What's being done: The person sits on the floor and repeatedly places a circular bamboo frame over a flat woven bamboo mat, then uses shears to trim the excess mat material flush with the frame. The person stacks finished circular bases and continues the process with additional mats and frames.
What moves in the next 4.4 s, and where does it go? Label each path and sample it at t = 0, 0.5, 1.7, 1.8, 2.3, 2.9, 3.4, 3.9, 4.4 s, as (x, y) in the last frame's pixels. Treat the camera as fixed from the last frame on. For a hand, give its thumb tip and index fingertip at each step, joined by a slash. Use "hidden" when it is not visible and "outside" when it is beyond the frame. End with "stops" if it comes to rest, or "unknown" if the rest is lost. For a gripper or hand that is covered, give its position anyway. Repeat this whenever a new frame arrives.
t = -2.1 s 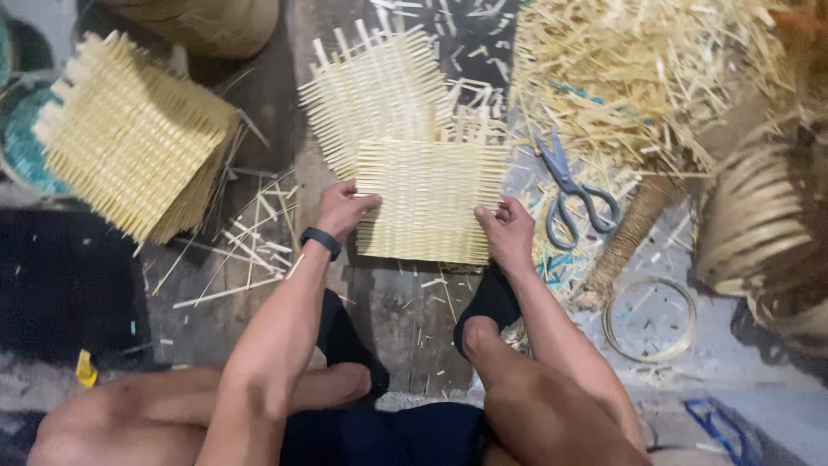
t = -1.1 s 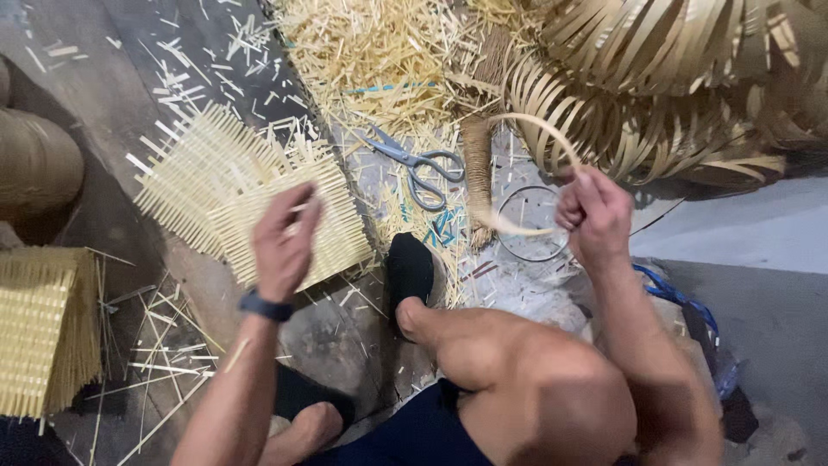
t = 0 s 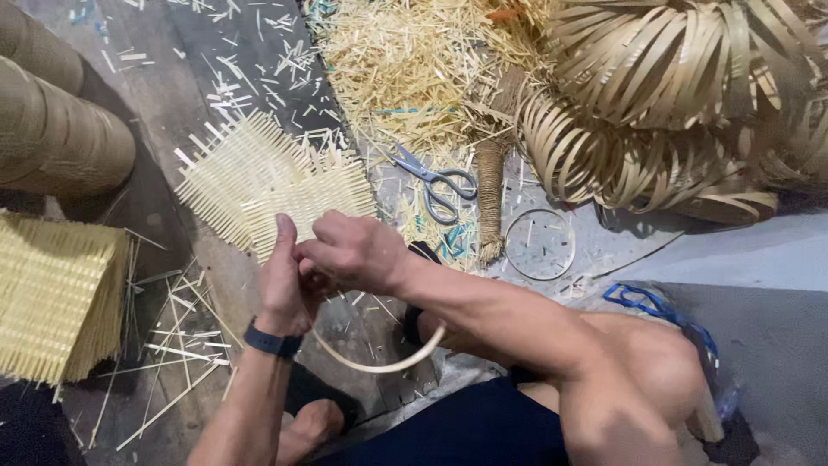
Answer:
circular bamboo frame: (378, 311) (328, 240) (295, 206) (303, 212) (319, 227) (325, 232) (331, 230) (318, 223) (320, 215)
left hand: (277, 220)/(312, 263) (263, 204)/(285, 216) (241, 202)/(264, 205) (259, 212)/(271, 210) (292, 244)/(284, 239) (295, 245)/(286, 242) (303, 249)/(295, 244) (319, 198)/(316, 187) (320, 198)/(324, 194)
right hand: (309, 270)/(306, 249) (387, 167)/(383, 195) (381, 183)/(378, 183) (379, 193)/(378, 189) (376, 211)/(380, 205) (377, 215)/(380, 206) (383, 214)/(386, 207) (332, 287)/(318, 234) (334, 268)/(315, 239)

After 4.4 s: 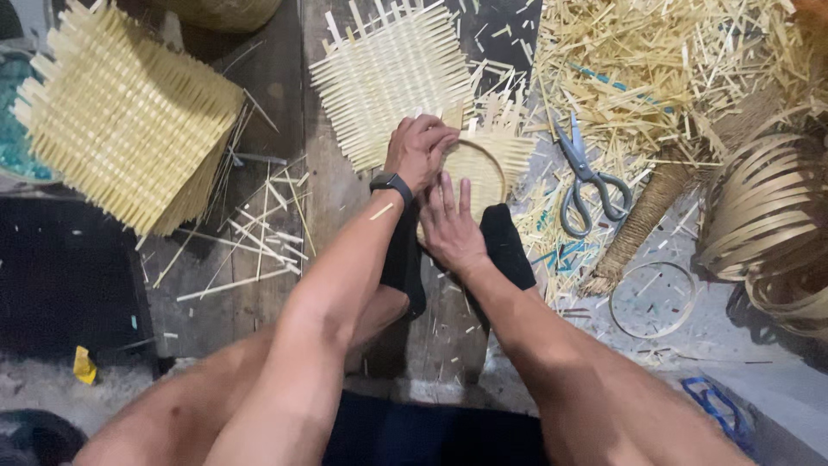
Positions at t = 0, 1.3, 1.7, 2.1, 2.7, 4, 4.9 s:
woven bamboo mat: (472, 171) (458, 216) (447, 207) (463, 207) (463, 208) (458, 214) (466, 211)
circular bamboo frame: (459, 188) (454, 211) (442, 203) (457, 205) (458, 205) (452, 213) (460, 209)
metal shears: (585, 177) (585, 177) (563, 180) (578, 207) (542, 222) (521, 195) (520, 186)
left hand: (449, 146)/(455, 141) (439, 250)/(450, 241) (466, 222)/(430, 177) (472, 229)/(471, 181) (471, 242)/(460, 179) (474, 241)/(451, 177) (480, 248)/(473, 186)
right hand: (425, 224)/(423, 189) (607, 244)/(613, 236) (561, 219)/(587, 198) (552, 246)/(560, 243) (528, 244)/(553, 244) (528, 218)/(558, 201) (537, 211)/(556, 189)

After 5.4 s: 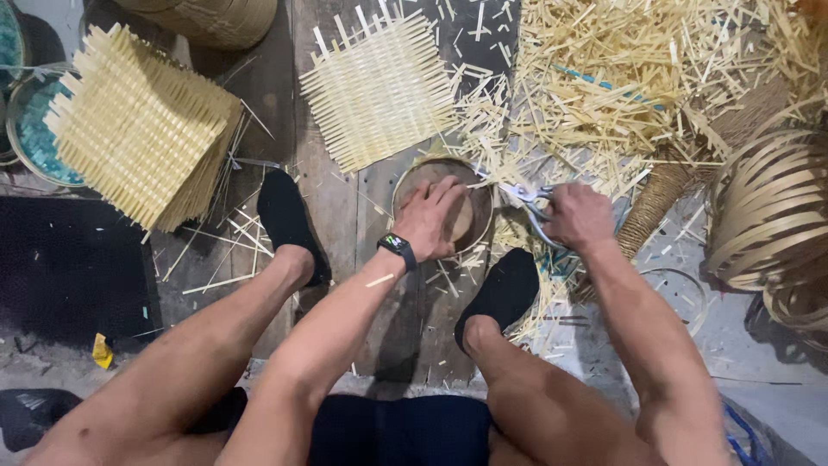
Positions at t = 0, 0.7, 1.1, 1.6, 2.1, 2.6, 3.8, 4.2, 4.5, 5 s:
woven bamboo mat: (442, 206) (441, 210) (444, 210) (444, 208) (453, 214) (456, 220) (450, 204) (477, 196) (428, 186) (449, 135)
circular bamboo frame: (442, 206) (441, 210) (444, 210) (444, 208) (453, 214) (456, 220) (450, 204) (477, 196) (428, 186) (449, 135)
metal shears: (527, 197) (508, 191) (508, 192) (578, 182) (577, 192) stops
round wooden mold: (444, 207) (441, 209) (444, 212) (441, 212) (449, 219) (454, 224) (451, 201) (487, 212) (535, 228) (555, 245)
left hand: (448, 253)/(461, 190) (453, 247)/(456, 183) (435, 255)/(472, 203) (436, 171)/(430, 159) (449, 180)/(443, 166) (465, 173)/(459, 170) (416, 220)/(421, 222) (451, 204)/(450, 186) (390, 155)/(391, 156) (431, 196)/(449, 179)
right hand: (539, 207)/(557, 199) (526, 211)/(543, 200) (525, 213)/(544, 197) (562, 210)/(595, 190) (553, 184)/(552, 170) (499, 217)/(502, 219) (491, 230)/(495, 226) (478, 234)/(508, 195) (569, 239)/(549, 210) (587, 263)/(579, 232)

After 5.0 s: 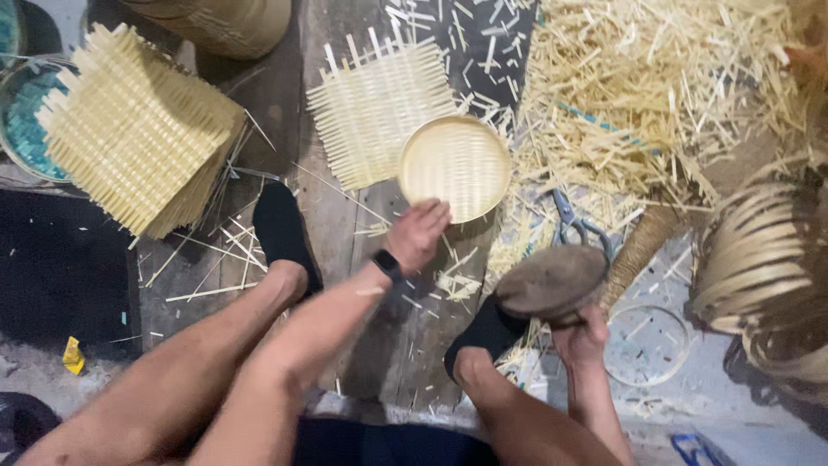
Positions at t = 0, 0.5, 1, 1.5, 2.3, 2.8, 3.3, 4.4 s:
woven bamboo mat: (454, 168) outside (354, 15) stops
woven bamboo mat: (378, 109) (378, 109) (385, 114) (386, 147) (433, 216) (436, 219) (413, 217) (424, 262)
circular bamboo frame: (454, 168) outside (354, 15) stops
circular bamboo frame: (646, 346) (646, 346) (646, 346) (646, 346) (646, 346) (646, 346) (654, 339) (543, 380)
round wooden mold: (551, 282) (554, 312) (470, 248) (452, 241) hidden hidden hidden hidden
left hand: (431, 225)/(450, 209) (347, 46)/(358, 38) (342, 156)/(325, 151) (323, 187)/(315, 164) (374, 221)/(358, 203) (421, 266)/(425, 268) (403, 273)/(408, 275) (502, 249)/(525, 301)
right hand: (583, 303)/(575, 271) (588, 333)/(577, 303) (504, 255)/(489, 254) (489, 249)/(486, 252) (471, 238)/(480, 224) (477, 239)/(489, 225) (595, 310)/(616, 310) (522, 328)/(533, 317)

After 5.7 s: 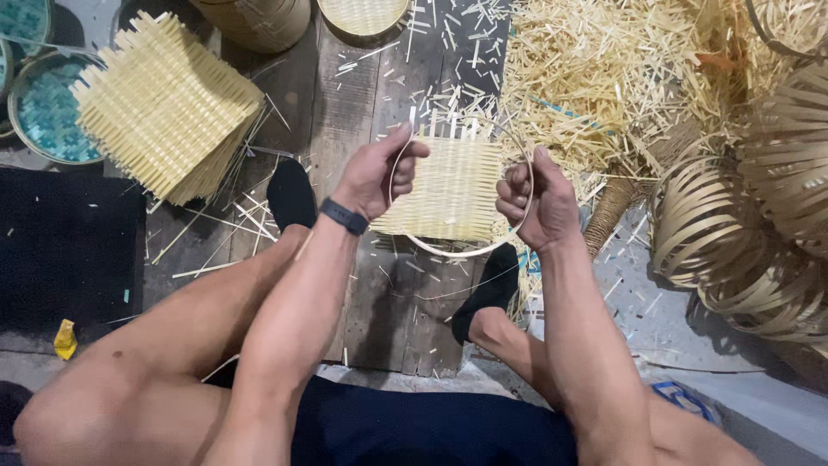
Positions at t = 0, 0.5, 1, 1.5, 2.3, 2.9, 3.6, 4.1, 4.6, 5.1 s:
woven bamboo mat: (444, 186) (444, 186) (444, 186) (444, 186) (444, 186) (429, 159) (432, 160) (436, 149) (428, 180) (469, 164)
circular bamboo frame: (461, 185) (441, 177) (426, 193) (426, 189) (425, 195) (429, 182) (429, 180) (431, 178) (428, 201) (457, 170)
left hand: (408, 127)/(418, 155) (382, 140)/(381, 164) (381, 188)/(375, 184) (382, 185)/(376, 182) (384, 191)/(376, 186) (430, 155)/(431, 149) (426, 153)/(425, 148) (425, 152)/(426, 152) (425, 159)/(421, 162) (435, 186)/(445, 155)
right hand: (536, 148)/(524, 184) (506, 164)/(501, 185) (472, 192)/(476, 179) (469, 192)/(476, 188) (471, 201)/(476, 197) (398, 238)/(407, 188) (398, 241)/(409, 198) (398, 240)/(406, 193) (445, 162)/(447, 181) (608, 210)/(613, 213)

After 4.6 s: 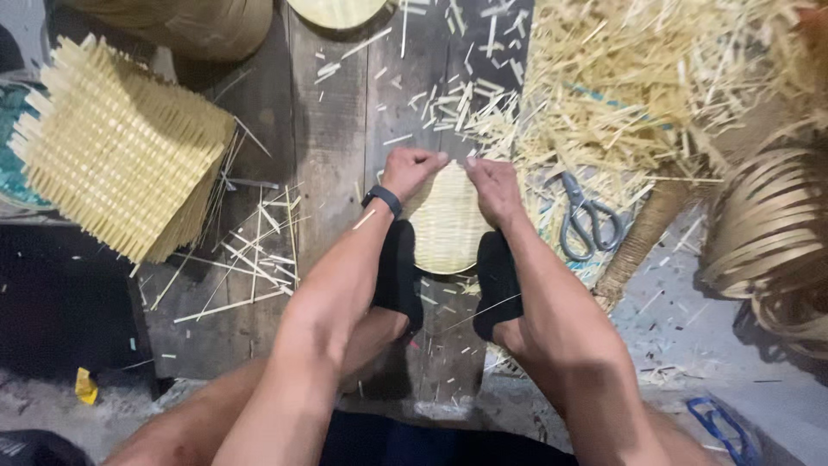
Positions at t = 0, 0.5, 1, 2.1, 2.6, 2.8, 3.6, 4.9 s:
woven bamboo mat: (446, 217) (474, 201) (440, 229) (453, 215) (458, 223) (452, 214) (443, 213) (449, 223)
circular bamboo frame: (448, 223) (473, 198) (439, 227) (452, 214) (457, 222) (451, 213) (445, 213) (448, 222)
metal shears: (583, 211) (583, 211) (564, 209) (528, 198) (519, 195) (533, 200) (528, 194) (516, 195)
round wooden mold: hidden (463, 220) (440, 229) (452, 212) (459, 222) (454, 210) (446, 210) (451, 222)
left hand: (443, 156)/(438, 156) (456, 211)/(467, 176) (454, 260)/(410, 209) (458, 253)/(460, 186) (448, 257)/(490, 206) (477, 243)/(439, 183) (468, 234)/(425, 176) (468, 256)/(467, 190)
right hand: (468, 161)/(470, 181) (673, 231)/(678, 229) (562, 236)/(581, 219) (533, 217)/(561, 207) (535, 216)/(554, 199) (547, 220)/(569, 202) (541, 218)/(563, 196) (522, 221)/(552, 202)

